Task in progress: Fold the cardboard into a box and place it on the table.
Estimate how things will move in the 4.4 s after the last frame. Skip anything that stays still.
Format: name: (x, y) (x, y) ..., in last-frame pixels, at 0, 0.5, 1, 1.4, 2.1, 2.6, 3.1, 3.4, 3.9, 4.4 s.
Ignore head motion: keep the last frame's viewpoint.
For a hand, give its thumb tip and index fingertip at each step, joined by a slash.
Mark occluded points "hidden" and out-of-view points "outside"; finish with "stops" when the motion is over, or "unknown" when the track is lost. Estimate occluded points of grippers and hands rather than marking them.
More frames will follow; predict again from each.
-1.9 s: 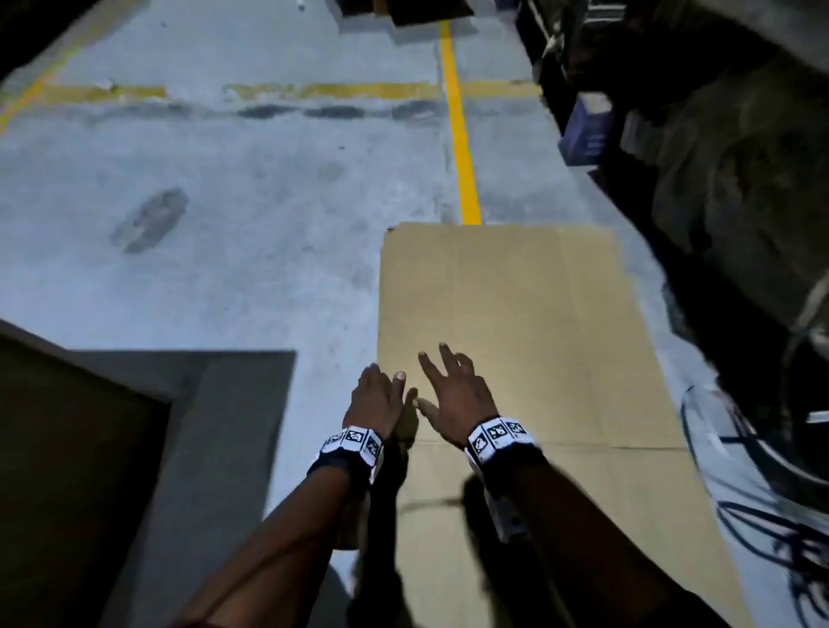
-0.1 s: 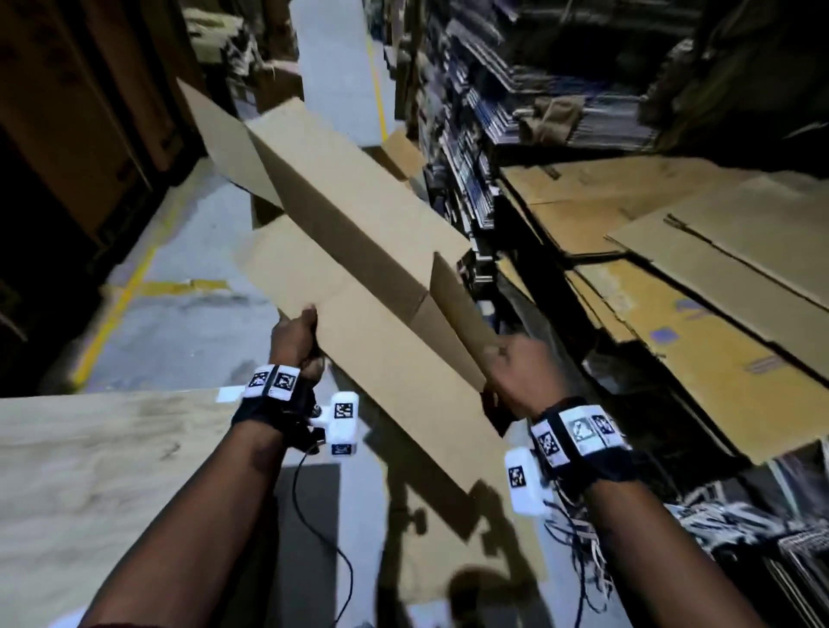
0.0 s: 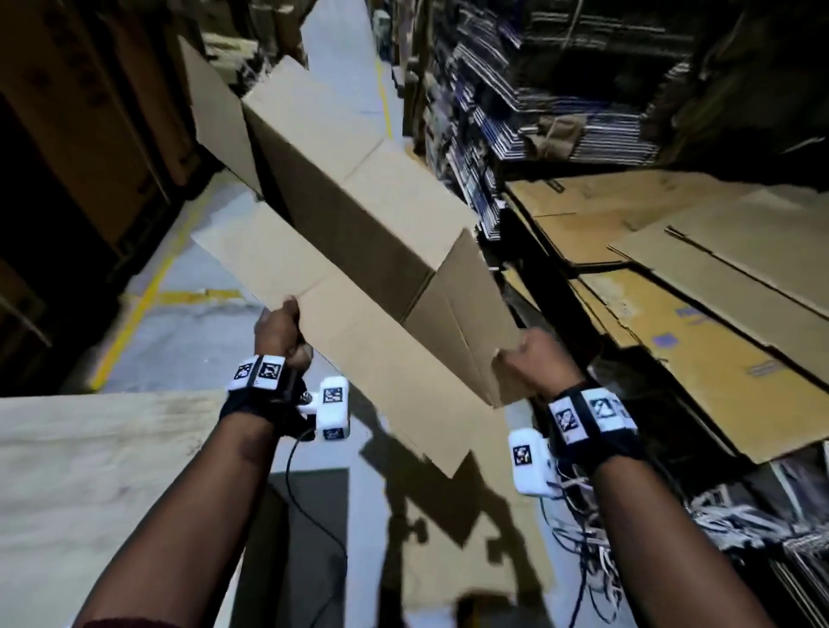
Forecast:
long brown cardboard box: (356, 259) (141, 291) outside outside outside outside outside outside outside outside
left hand: (292, 298)/(294, 302) (14, 357)/(49, 359) outside outside outside outside outside outside outside outside
right hand: (494, 352)/(501, 359) (339, 310)/(334, 292) outside outside outside outside outside outside outside outside

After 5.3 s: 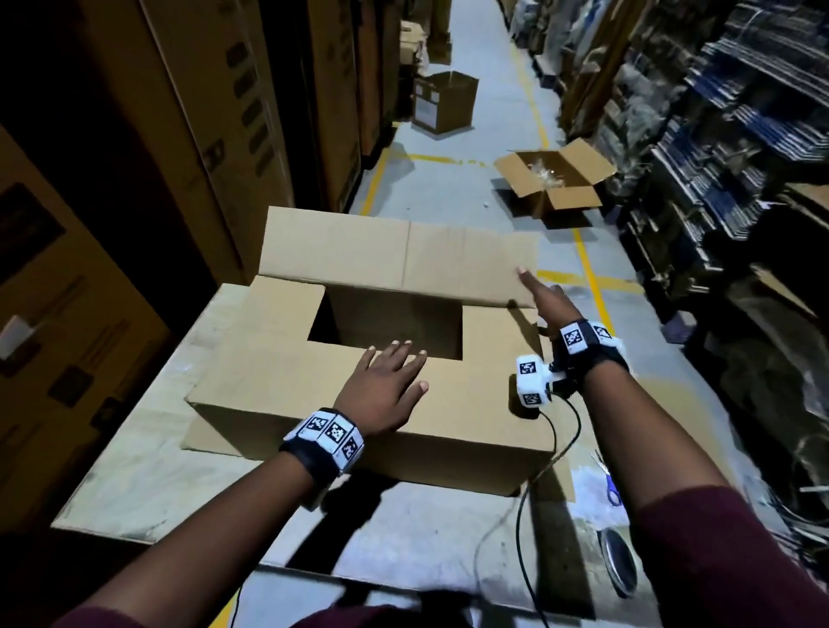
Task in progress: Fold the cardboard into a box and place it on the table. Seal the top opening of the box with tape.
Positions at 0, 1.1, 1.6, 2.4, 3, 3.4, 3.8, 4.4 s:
long brown cardboard box: (389, 363) (348, 374) (351, 384) (378, 381) stops
roll of clear packing tape: (624, 562) hidden hidden (640, 543) (705, 474) (467, 360) (260, 320) (250, 326)
left hand: (425, 382)/(423, 354) (449, 369)/(434, 296) (526, 388)/(513, 362) (621, 504)/(641, 537) (625, 432)/(628, 435) (395, 330)/(400, 339) (192, 319)/(197, 320) (217, 349)/(221, 348)
right hand: (516, 261)/(528, 286) (486, 382)/(506, 347) (537, 388)/(551, 361) (650, 572)/(670, 549) (734, 516)/(744, 477) (481, 378)/(483, 345) (255, 328)/(251, 300) (242, 329)/(237, 301)

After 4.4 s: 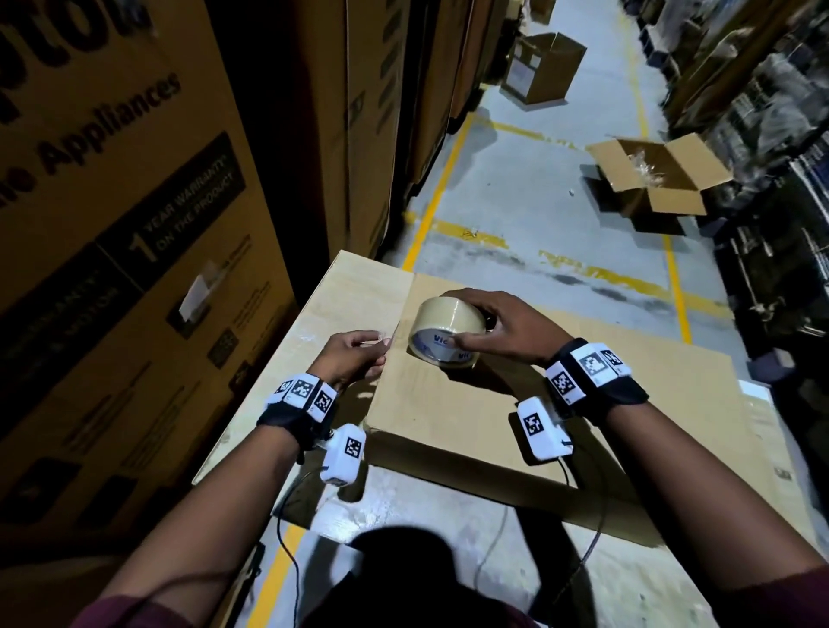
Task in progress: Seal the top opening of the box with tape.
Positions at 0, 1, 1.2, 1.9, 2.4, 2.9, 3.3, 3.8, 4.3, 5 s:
roll of clear packing tape: (446, 331) (451, 334) (455, 338) (557, 369) (733, 402) outside (804, 462) (797, 462) (790, 462) (764, 459)
left hand: (388, 343)/(384, 339) (446, 373)/(413, 300) (458, 391)/(428, 304) (487, 390)/(459, 304) (499, 381)/(485, 310) (497, 377)/(486, 314) (496, 379)/(484, 317) (613, 459)/(588, 382) (780, 538)/(705, 430) (768, 442)/(732, 360)
right hand: (451, 338)/(442, 303) (455, 349)/(452, 323) (462, 326)/(472, 342) (549, 346)/(567, 368) (719, 364)/(745, 384) (804, 434)/outside (759, 434)/(824, 449) (759, 431)/(800, 452) (762, 432)/(771, 439) (773, 444)/(745, 440)

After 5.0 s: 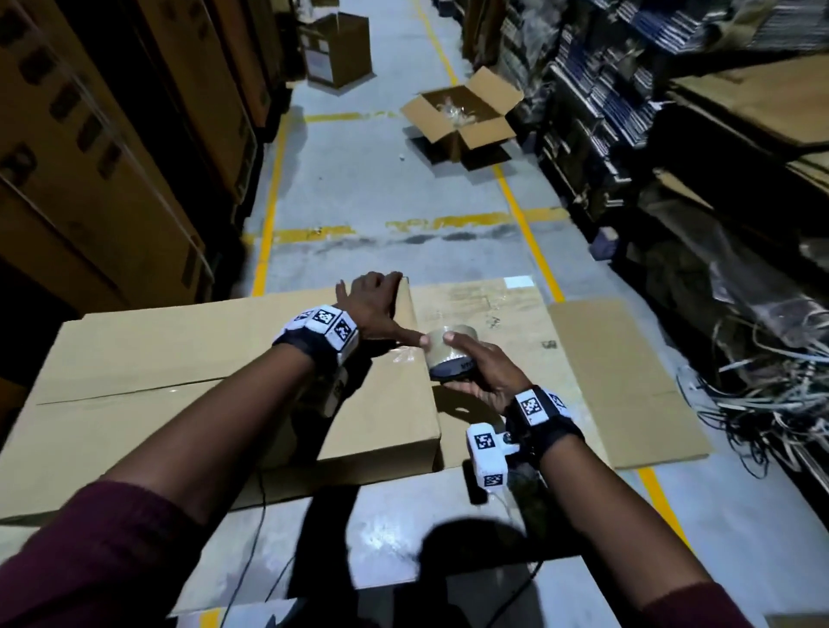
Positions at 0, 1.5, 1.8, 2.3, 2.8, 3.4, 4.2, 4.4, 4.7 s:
roll of clear packing tape: (451, 352) (471, 352) (481, 343) (488, 339) (500, 318) (474, 292) (455, 290) (457, 317) (449, 343)
blue-handled scissors: hidden (517, 389) (502, 398) (459, 383) (458, 386) (512, 391) (513, 405) stops
left hand: (426, 339)/(398, 277) (446, 352)/(458, 343) (457, 340)/(470, 330) (466, 340)/(479, 332) (474, 327)/(483, 317) (449, 303)/(459, 291) (432, 304)/(443, 288) (429, 319)/(451, 307) (420, 319)/(431, 313)
right hand: (443, 338)/(441, 341) (506, 397)/(504, 399) (499, 399)/(480, 388) (453, 385)/(445, 376) (450, 388)/(442, 383) (516, 408)/(519, 411) (427, 370)/(429, 386) (456, 358)/(494, 298) (441, 383)/(458, 352)

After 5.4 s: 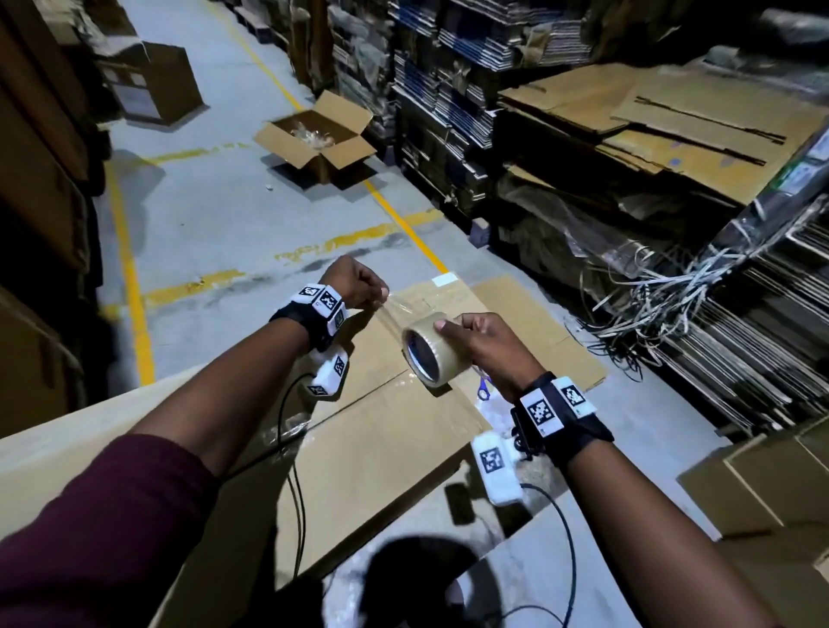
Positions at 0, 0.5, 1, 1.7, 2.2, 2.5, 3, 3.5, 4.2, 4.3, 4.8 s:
roll of clear packing tape: (434, 351) (420, 304) (423, 316) (462, 406) (519, 508) (518, 511) (496, 536) (475, 525) (440, 509) stops
left hand: (382, 298)/(383, 297) (360, 310)/(373, 312) (363, 297)/(358, 300) (392, 307)/(383, 319) (394, 309)/(382, 318) (390, 310)/(373, 323) (416, 357)/(385, 325) (401, 331)/(379, 317) (380, 324)/(393, 320) (377, 324)/(393, 323) (385, 325)/(362, 318)
right hand: (435, 322)/(446, 344) (420, 296)/(429, 317) (421, 297)/(432, 320) (464, 341)/(481, 362) (501, 430)/(526, 463) (493, 437)/(518, 466) (481, 451)/(514, 480) (449, 409)/(450, 417) (385, 333)/(408, 328) (381, 341)/(410, 332) (422, 513)/(438, 381)

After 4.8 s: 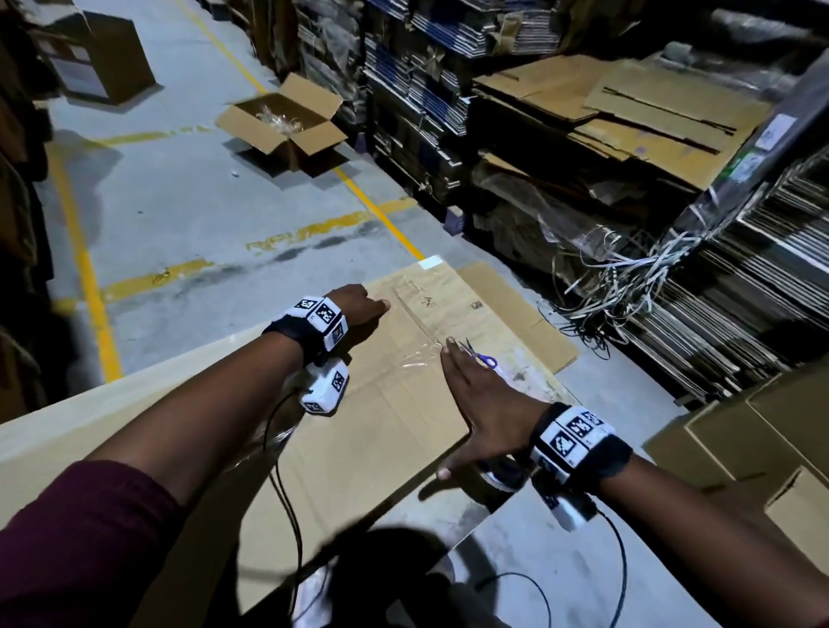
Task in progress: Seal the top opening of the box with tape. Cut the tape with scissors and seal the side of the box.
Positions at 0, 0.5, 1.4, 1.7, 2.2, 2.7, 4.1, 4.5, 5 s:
long brown cardboard box: (259, 453) (196, 433) (223, 422) stops
roll of clear packing tape: (505, 471) (505, 471) (505, 471) (584, 408) (557, 414) (594, 441) (599, 464) (589, 422) (616, 378)
blue-handled scissors: (481, 357) (481, 357) (475, 358) (479, 372) (485, 376) (490, 381) (477, 397) (500, 375) hidden
left hand: (387, 300)/(361, 295) (375, 318)/(363, 287) (440, 374)/(408, 366) (479, 393)/(439, 411) (450, 389)/(429, 401) (478, 408)/(466, 411) (484, 422)/(476, 427) (501, 408)/(498, 409) (532, 389)/(523, 377)
right hand: (440, 472)/(445, 350) (386, 429)/(404, 321) (482, 370)/(489, 356) (485, 380)/(503, 374) (490, 383)/(473, 386) (502, 389)/(482, 396) (491, 403)/(471, 407) (508, 379)/(512, 371) (516, 371)/(514, 368)

